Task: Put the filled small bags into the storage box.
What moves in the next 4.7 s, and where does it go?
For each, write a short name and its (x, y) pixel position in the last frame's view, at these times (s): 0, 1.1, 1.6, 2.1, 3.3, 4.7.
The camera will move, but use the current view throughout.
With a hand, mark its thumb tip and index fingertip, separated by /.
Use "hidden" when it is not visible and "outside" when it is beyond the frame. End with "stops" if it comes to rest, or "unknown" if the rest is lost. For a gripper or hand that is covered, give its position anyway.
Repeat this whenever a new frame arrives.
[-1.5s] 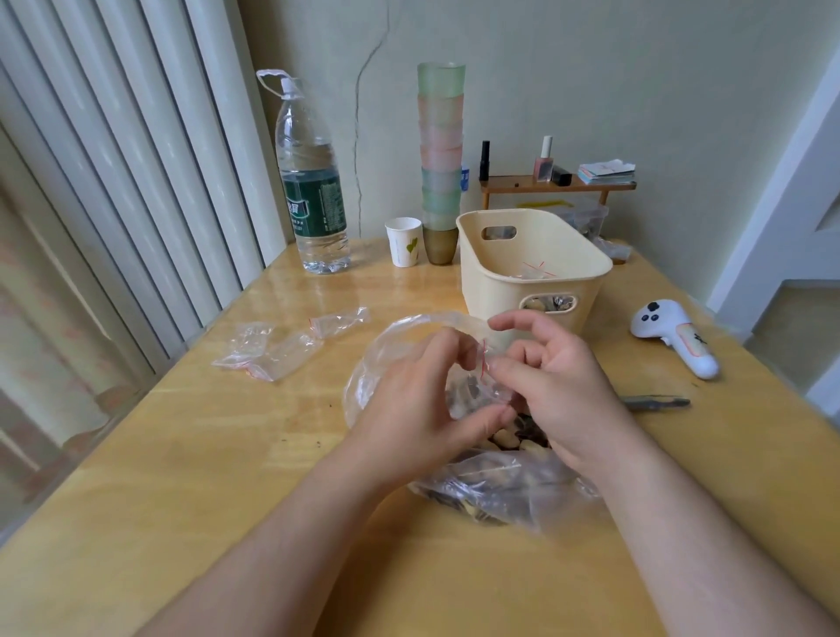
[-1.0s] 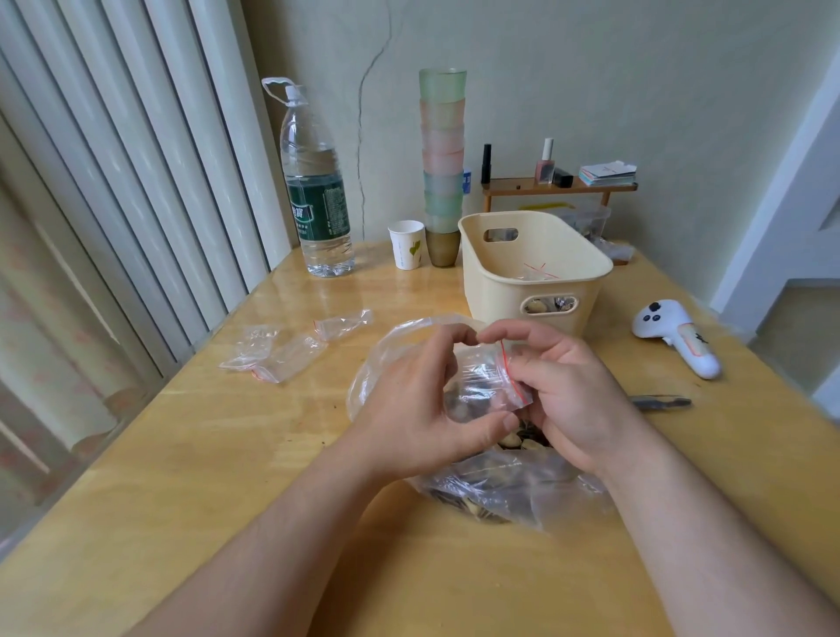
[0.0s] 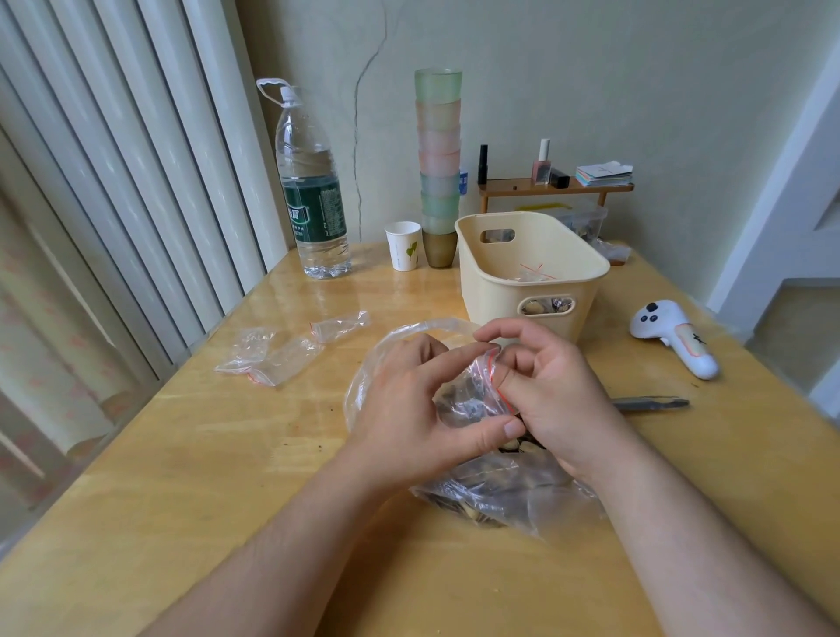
small clear zip bag with red seal: (474, 389) (453, 371) (482, 377) (470, 387) (460, 410) (459, 384)
long-handled metal spoon: (619, 405) (619, 405) (640, 383) (533, 306) (582, 341) (593, 248)
left hand: (517, 422)/(491, 345) (489, 382)/(471, 338) (508, 397)/(494, 352) (494, 399)/(485, 364) (477, 418)/(503, 396) (491, 398)/(464, 352)
right hand: (482, 364)/(475, 337) (522, 351)/(523, 368) (524, 390)/(565, 425) (502, 354)/(500, 365) (554, 373)/(543, 383) (549, 291)/(547, 308)

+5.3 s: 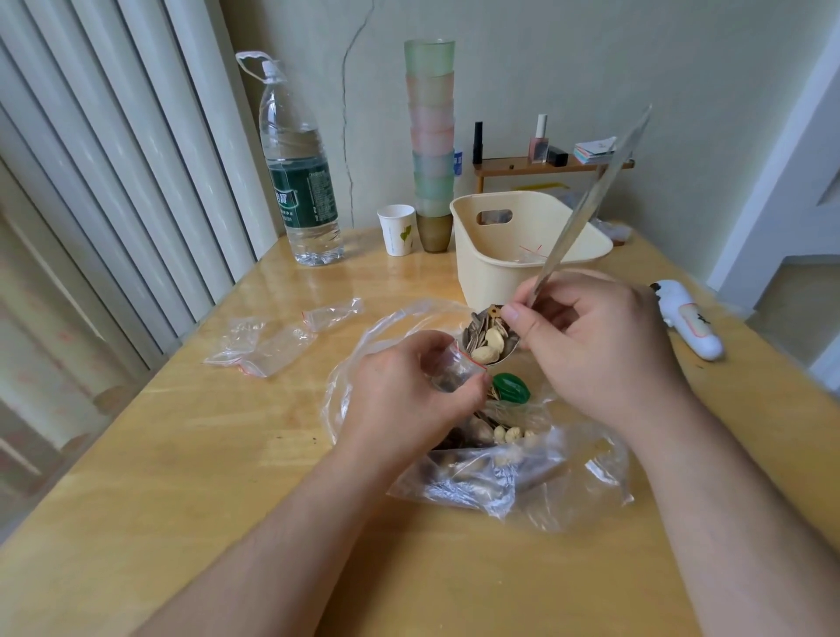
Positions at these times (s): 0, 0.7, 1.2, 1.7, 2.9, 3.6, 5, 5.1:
small clear zip bag with red seal: (454, 373) (454, 365) (454, 367) (446, 368) (425, 366) (428, 363) stops
long-handled metal spoon: (564, 246) (559, 262) (577, 275) (603, 256) (504, 288) (585, 276) (599, 239) (552, 265)
left hand: (485, 371)/(457, 338) (486, 370)/(453, 325) (486, 367)/(453, 326) (482, 371)/(459, 317) (455, 345)/(447, 340) (450, 350)/(433, 317) (453, 346)/(426, 309) (449, 345)/(422, 310)
right hand: (514, 305)/(516, 313) (521, 304)/(520, 307) (524, 302)/(519, 304) (540, 291)/(538, 294) (486, 327)/(503, 358) (553, 295)/(541, 317) (538, 280)/(528, 300) (518, 305)/(522, 337)

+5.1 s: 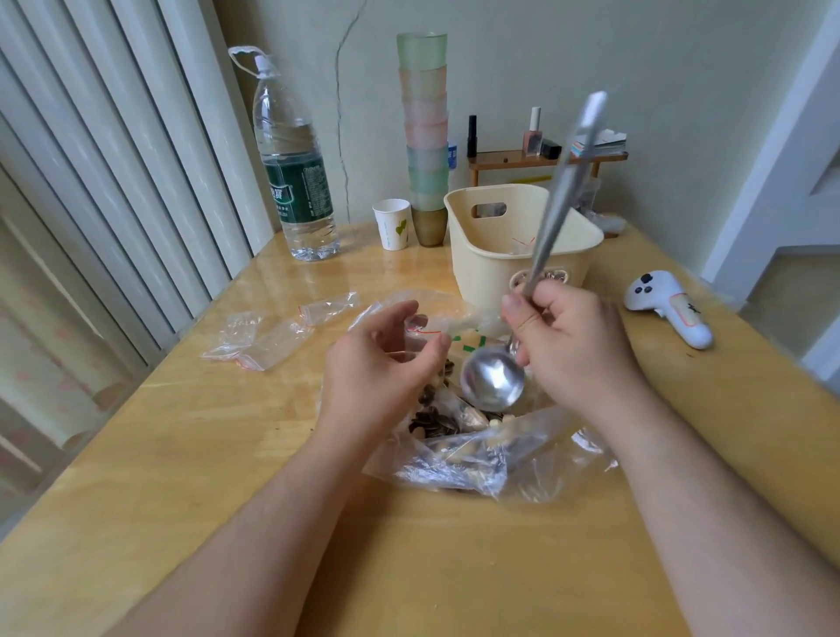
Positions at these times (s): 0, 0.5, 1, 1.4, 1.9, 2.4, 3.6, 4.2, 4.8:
small clear zip bag with red seal: (420, 349) (418, 358) (418, 359) (422, 357) (436, 364) (431, 364) (428, 352) (431, 351) (444, 361)
long-handled metal spoon: (542, 256) (519, 292) (514, 322) (556, 279) (551, 197) (467, 234) (498, 318) (556, 283) (501, 199)
left hand: (442, 336)/(416, 302) (448, 353)/(433, 308) (443, 349)/(438, 310) (444, 357)/(438, 311) (466, 376)/(440, 321) (466, 381)/(438, 312) (451, 345)/(417, 303) (457, 356)/(428, 306) (470, 369)/(445, 302)
right hand: (509, 295)/(513, 327) (492, 330)/(492, 350) (494, 348)/(501, 373) (525, 294)/(520, 317) (512, 255)/(518, 284) (461, 279)/(472, 292) (475, 366)/(482, 386) (521, 305)/(519, 327) (479, 260)/(496, 278)

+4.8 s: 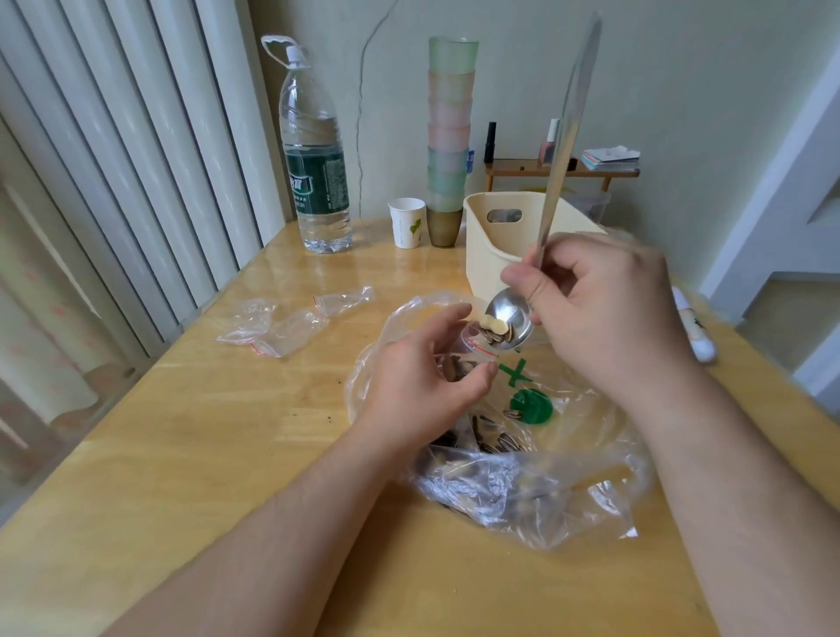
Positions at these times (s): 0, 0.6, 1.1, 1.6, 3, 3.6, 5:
small clear zip bag with red seal: (466, 357) (463, 355) (458, 356) (448, 332) (461, 364) (495, 348) (490, 343)
long-handled metal spoon: (551, 204) (599, 210) (663, 229) (578, 321) (643, 385) stops
left hand: (492, 366)/(469, 300) (487, 366)/(464, 299) (484, 360)/(460, 300) (466, 334)/(446, 288) (439, 340)/(459, 274) (480, 327)/(480, 330) (464, 318)/(473, 324)
right hand: (513, 261)/(528, 280) (537, 260)/(537, 275) (564, 266)/(556, 284) (528, 333)/(529, 339) (484, 339)/(465, 316) (497, 329)/(517, 319) (514, 318)/(518, 314)

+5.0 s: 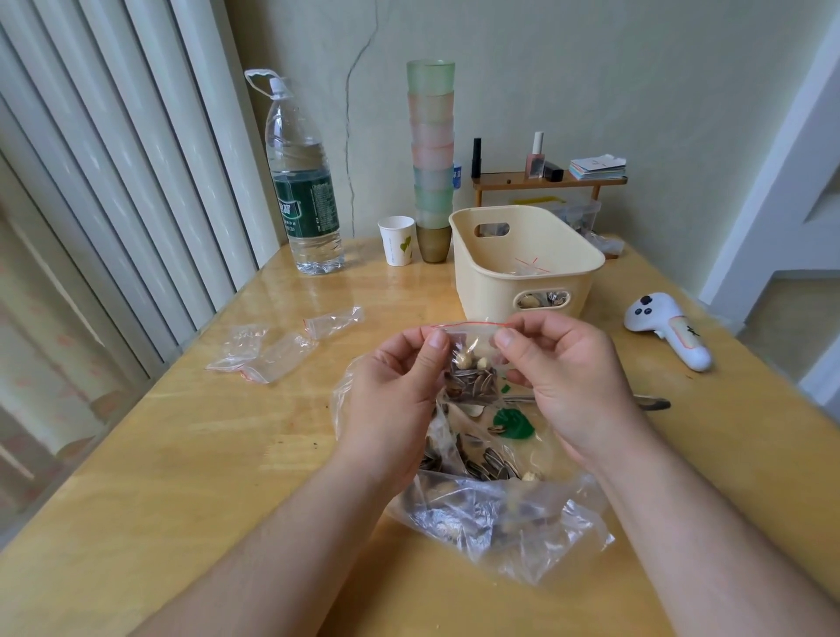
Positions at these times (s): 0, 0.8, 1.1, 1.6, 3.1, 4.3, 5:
small clear zip bag with red seal: (470, 364) (478, 375) (470, 375) (474, 380) (474, 394) (460, 380) (464, 375)
left hand: (442, 339)/(452, 345) (456, 340)/(460, 352) (453, 342)/(462, 355) (461, 347)/(465, 357) (462, 355)/(469, 368) (451, 344)/(456, 350) (443, 341)/(455, 350)
right hand: (493, 337)/(495, 334) (491, 341)/(487, 342) (479, 349)/(477, 343) (478, 353)/(478, 349) (474, 356)/(473, 362) (477, 349)/(476, 350) (489, 339)/(492, 348)

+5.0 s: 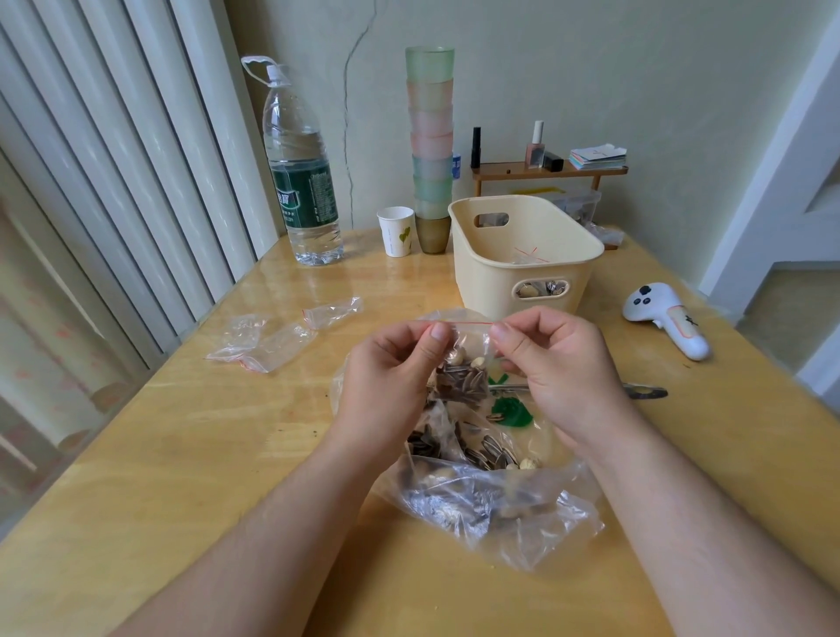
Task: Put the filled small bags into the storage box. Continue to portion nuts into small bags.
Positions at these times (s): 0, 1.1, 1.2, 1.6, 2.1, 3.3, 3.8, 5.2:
small clear zip bag with red seal: (462, 363) (492, 322) (509, 299) (534, 197) (525, 249) (551, 252) hidden hidden
long-handled metal spoon: (558, 390) (558, 390) (558, 390) (558, 390) (558, 390) (558, 390) (582, 315) (454, 349)
large clear plastic bag of nuts: (471, 443) (471, 443) (471, 443) (471, 443) (471, 443) (471, 435) (478, 408) (439, 368)
left hand: (442, 329)/(454, 338) (500, 350)/(475, 305) (501, 350)/(483, 301) (495, 356)/(497, 306) (481, 352)/(485, 306) (392, 372)/(382, 379) (376, 275)/(349, 260) (376, 461)/(385, 480)
right hand: (488, 327)/(491, 336) (511, 312)/(496, 311) (528, 283)/(511, 284) (559, 194)/(555, 188) (550, 233)/(531, 221) (503, 354)/(517, 358) (524, 278)/(538, 293) (527, 360)/(498, 345)

